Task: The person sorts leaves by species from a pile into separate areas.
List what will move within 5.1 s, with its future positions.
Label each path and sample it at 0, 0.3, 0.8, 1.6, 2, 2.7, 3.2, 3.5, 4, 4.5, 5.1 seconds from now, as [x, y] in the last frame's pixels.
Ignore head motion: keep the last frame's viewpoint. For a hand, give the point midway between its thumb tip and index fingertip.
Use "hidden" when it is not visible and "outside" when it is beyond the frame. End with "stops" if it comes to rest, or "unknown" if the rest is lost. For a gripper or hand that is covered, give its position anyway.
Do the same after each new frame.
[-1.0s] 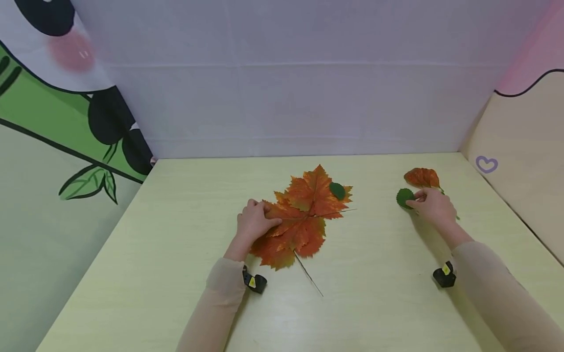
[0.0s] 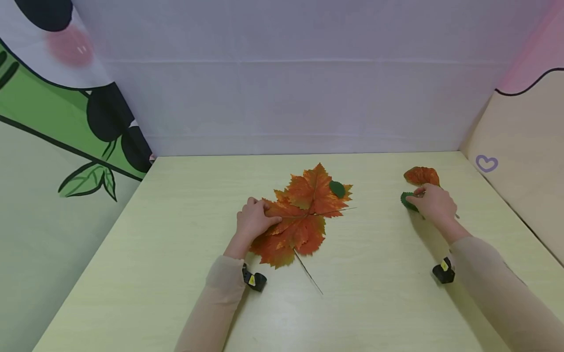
small green leaf: [337, 189] [337, 189] [337, 189] [341, 187] [351, 185] [377, 199] [389, 205] stops
left hand: [267, 215] [267, 214] [267, 214] [266, 214] [267, 215] [267, 214] [266, 214] [266, 213] [265, 211] [247, 216] [252, 237]
right hand: [401, 198] [377, 191] [339, 187] [337, 190] [348, 187] [375, 200] [388, 208] [390, 209] [378, 197] [347, 185] [330, 191]

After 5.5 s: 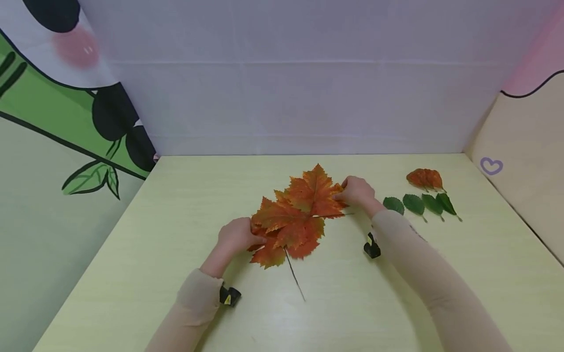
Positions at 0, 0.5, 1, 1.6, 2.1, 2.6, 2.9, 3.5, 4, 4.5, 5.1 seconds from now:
large orange maple leaf: [270, 248] [261, 232] [242, 214] [219, 195] [205, 187] [201, 187] [204, 189] [209, 188] [202, 187] stops
left hand: [252, 239] [241, 223] [221, 203] [197, 183] [180, 176] [175, 178] [177, 181] [193, 179] [232, 201] [251, 224] [262, 224]

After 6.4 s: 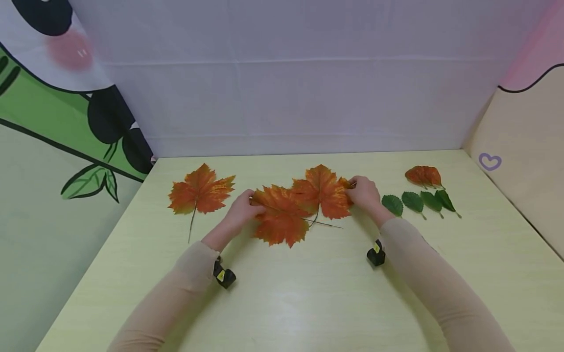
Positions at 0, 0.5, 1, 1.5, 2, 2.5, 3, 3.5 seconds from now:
large orange maple leaf: [281, 214] [268, 207] [266, 199] [259, 192] [258, 188] [263, 187] stops
large orange maple leaf: [322, 193] [322, 193] [322, 193] [322, 193] [322, 193] [321, 195] [331, 185] [326, 190]
left hand: [255, 202] [244, 188] [244, 175] [237, 169] [243, 158] [245, 162] stops
right hand: [338, 188] [338, 188] [340, 189] [338, 190] [339, 191] [339, 190] [346, 175] [345, 174]

